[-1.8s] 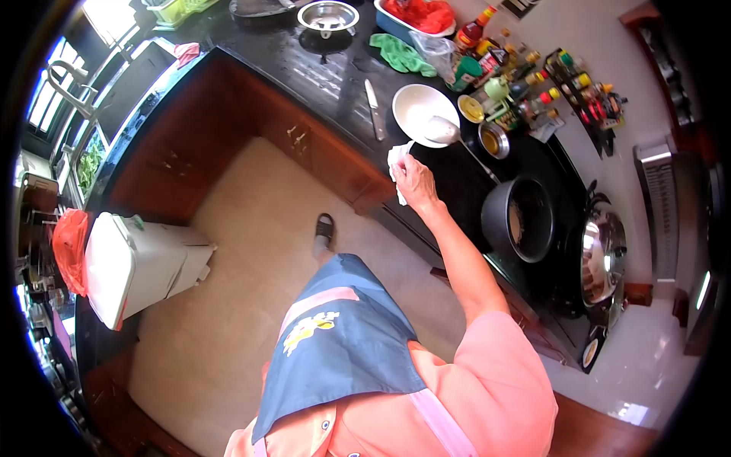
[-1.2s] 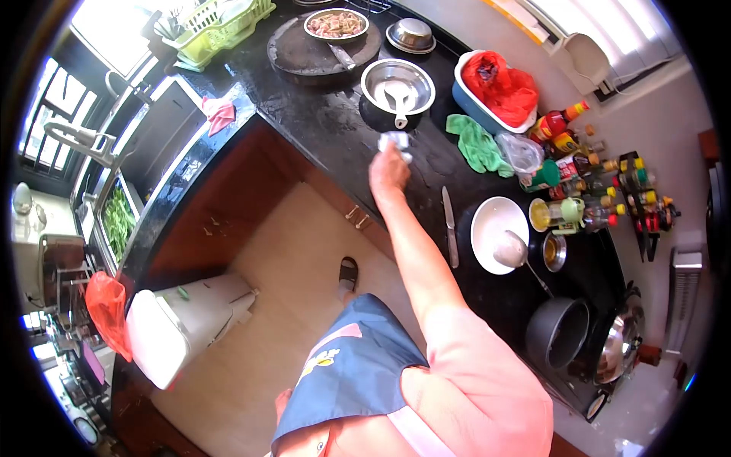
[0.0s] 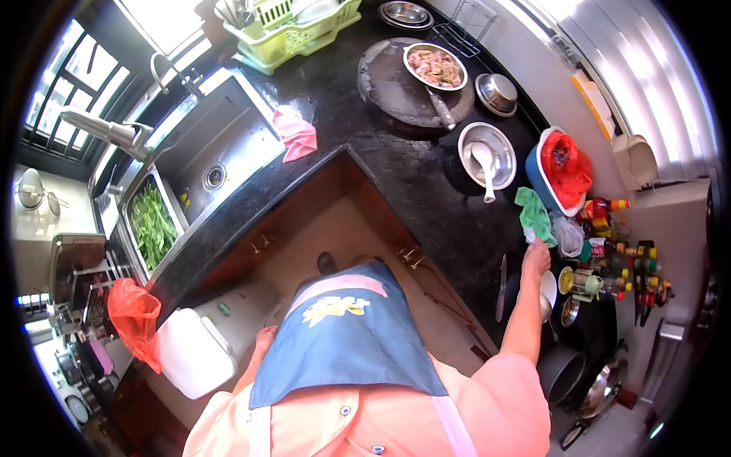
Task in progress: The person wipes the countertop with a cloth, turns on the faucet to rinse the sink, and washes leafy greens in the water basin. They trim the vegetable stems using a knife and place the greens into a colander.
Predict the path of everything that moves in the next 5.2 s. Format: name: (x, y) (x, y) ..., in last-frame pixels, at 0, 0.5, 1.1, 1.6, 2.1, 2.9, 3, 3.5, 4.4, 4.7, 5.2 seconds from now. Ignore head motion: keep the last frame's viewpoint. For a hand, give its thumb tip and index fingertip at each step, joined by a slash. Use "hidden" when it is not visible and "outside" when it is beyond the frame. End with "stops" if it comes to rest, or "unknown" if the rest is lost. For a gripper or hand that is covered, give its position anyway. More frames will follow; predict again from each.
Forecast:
white paper towel: (530, 236) (529, 255) (529, 255) (529, 255) (529, 255) (529, 255) (529, 255) (529, 255) hidden hidden hidden
pink cloth: (296, 134) (296, 134) (291, 138) (481, 247) (499, 215) (416, 154) (399, 145) (345, 102) (265, 84) (236, 75) (283, 134)
left hand: (276, 325)/(279, 327) (279, 307)/(281, 307) (231, 250)/(235, 245) (278, 202)/(283, 198) (319, 201)/(322, 196) (285, 225)/(285, 221) (282, 230)/(281, 226) (252, 213)/(252, 208) (222, 229)/(223, 227) (219, 239)/(219, 237) (214, 232)/(213, 228)
right hand: (534, 245)/(538, 242) (436, 206)/(438, 199) (295, 125)/(293, 125) (489, 237)/(482, 223) (494, 212)/(511, 209) (384, 158)/(406, 132) (363, 155)/(388, 125) (303, 105)/(336, 81) (242, 105)/(245, 78) (223, 92)/(228, 69) (270, 159)/(259, 136)

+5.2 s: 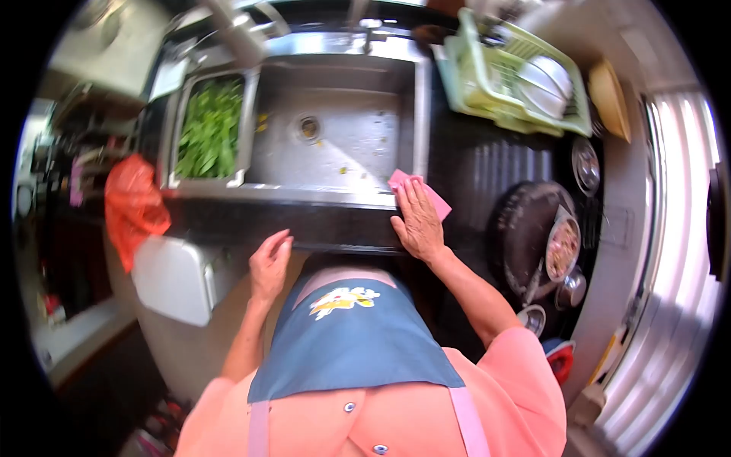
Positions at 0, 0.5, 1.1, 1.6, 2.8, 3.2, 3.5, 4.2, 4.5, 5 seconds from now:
pink cloth: (419, 195) (217, 172) (263, 189) (383, 177) (454, 151) stops
faucet lever handle: (272, 19) (272, 19) (272, 19) (272, 19) (251, 12) (277, 17) (271, 16) stops
left hand: (286, 245)/(285, 233) (215, 272)/(216, 264) (204, 263)/(206, 254) (214, 250)/(212, 237) (246, 21)/(242, 15) (294, 27)/(276, 30) (324, 60)/(308, 60) (261, 127)/(261, 115) (223, 127)/(191, 111) (237, 127)/(210, 106)
right hand: (393, 217)/(401, 185) (220, 180)/(205, 172) (241, 222)/(244, 180) (380, 173)/(380, 175) (327, 161)/(339, 135) (259, 72)/(276, 68) (285, 63)/(276, 72) (260, 111)/(273, 111) (239, 143)/(259, 128) (314, 170)/(324, 166)

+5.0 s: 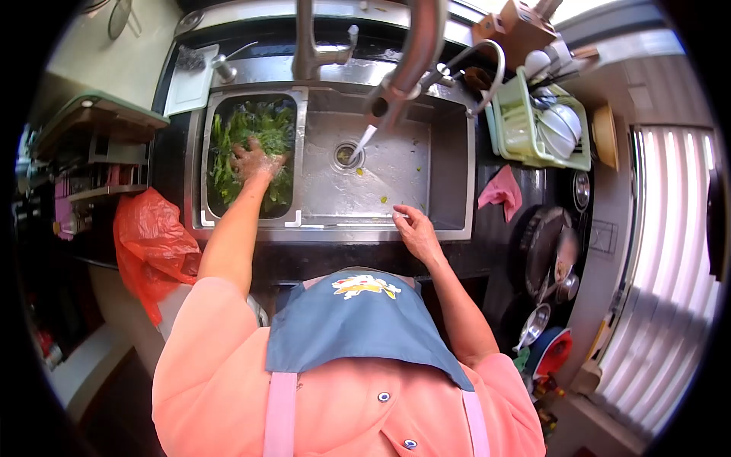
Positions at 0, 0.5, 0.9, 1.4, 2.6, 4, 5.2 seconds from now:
pull-out faucet spray head: (386, 107) (386, 107) (386, 107) (386, 107) (421, 100) (397, 135) (423, 111)
left hand: (284, 158)/(247, 131) (317, 142)/(313, 124) (375, 144)/(376, 142) (354, 32)/(345, 22) (340, 235)/(330, 226) stops
right hand: (395, 216)/(397, 208) (418, 183)/(407, 182) (387, 136)/(374, 142) (417, 202)/(415, 199) (409, 100)/(434, 88) (383, 152)/(396, 133) (407, 120)/(426, 96)

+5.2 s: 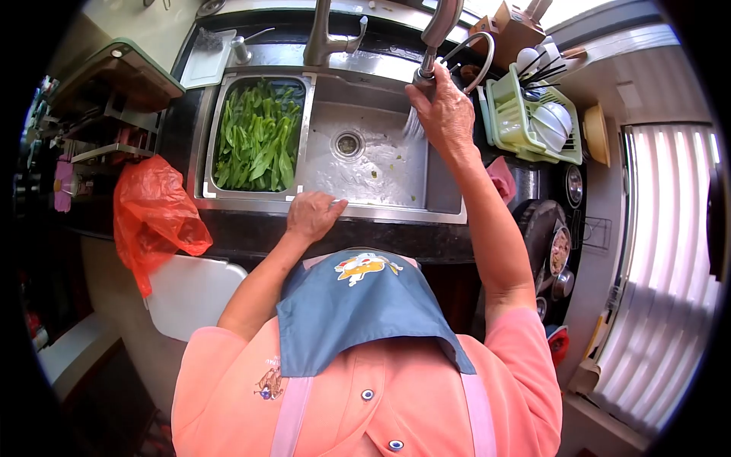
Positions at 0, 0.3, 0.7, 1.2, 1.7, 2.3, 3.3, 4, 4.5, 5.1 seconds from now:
pull-out faucet spray head: (424, 82) (417, 84) (398, 87) (408, 63) stops
right hand: (410, 89)/(426, 69) (402, 96)/(419, 78) (390, 85)/(407, 71) (396, 59)/(417, 42) (381, 177)/(389, 180) (389, 132)/(405, 120) (363, 190)/(368, 191) (359, 174)/(362, 165) (548, 167)/(544, 163) (606, 151)/(599, 152)

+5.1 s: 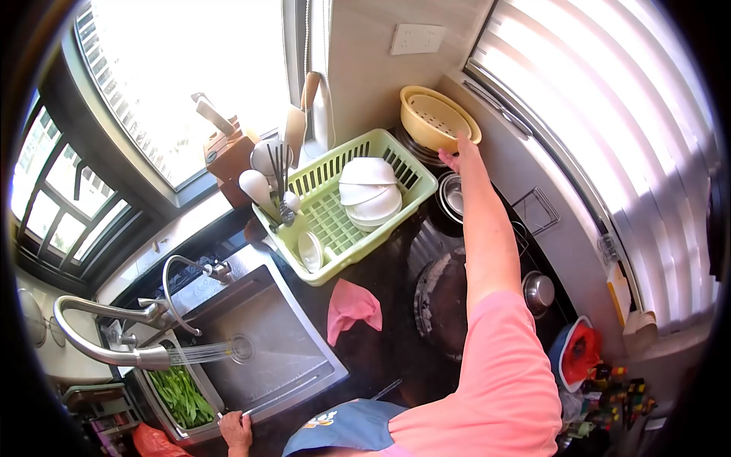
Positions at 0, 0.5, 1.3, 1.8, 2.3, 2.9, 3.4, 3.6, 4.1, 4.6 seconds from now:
yellow plastic colander: (439, 119) (427, 142) (318, 356) (283, 350) (284, 361) (267, 401) (271, 401) (270, 418) (250, 385) (372, 360)
cream perforated steamer basket: (440, 118) (439, 139) (314, 359) (282, 354) (287, 360) (271, 390) (284, 376) (281, 356) (452, 143) (445, 131)
clear ribbed bowl: hidden hidden (430, 139) (423, 133) (436, 154) (362, 376) (373, 380) (373, 380) (373, 380) hidden
left hand: (247, 418)/(241, 415) (286, 393)/(277, 375) (284, 392)/(283, 368) (267, 387)/(262, 366) (266, 400)/(262, 383) (249, 439)/(245, 421) (244, 432)/(243, 416) (227, 422)/(240, 410) (219, 417)/(230, 402) (322, 368)/(327, 368)
right hand: (457, 132)/(454, 139) (471, 178)/(465, 171) (425, 184)/(430, 175) (435, 148)/(438, 147) (442, 204)/(445, 194) (362, 409)/(359, 396) (305, 405)/(309, 395) (321, 402)/(324, 388) (469, 194)/(463, 199) (437, 250)/(433, 247)

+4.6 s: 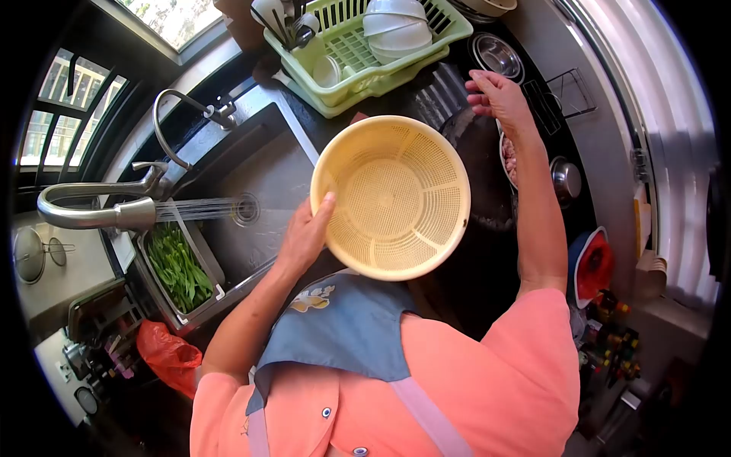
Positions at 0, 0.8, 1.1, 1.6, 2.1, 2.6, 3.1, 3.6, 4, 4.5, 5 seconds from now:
yellow plastic colander: (389, 198) (391, 199) (391, 199) (391, 199) (391, 199) (391, 199) (391, 199) (389, 200) (341, 173) (391, 194) (393, 209)
leafy greens: (178, 266) (178, 266) (172, 265) (189, 254) (186, 256) (183, 259) (183, 257) stops
left hand: (330, 197)/(337, 203) (219, 289)/(222, 283) (177, 273)/(158, 271) (201, 250)/(174, 244) (200, 264)/(176, 255) (205, 279)/(185, 261) (207, 276)/(187, 260) (204, 279)/(184, 259) (204, 278)/(183, 260) (201, 281)/(183, 260) (202, 272)/(194, 259)
right hand: (474, 73)/(468, 75) (338, 221)/(325, 196) (253, 292)/(244, 272) (224, 329)/(229, 313) (263, 255)/(258, 225) (248, 245)/(243, 217) (286, 232)/(289, 193) (429, 234)/(423, 228) (353, 221)/(358, 211) (379, 232)/(379, 231) (408, 307)/(414, 302)

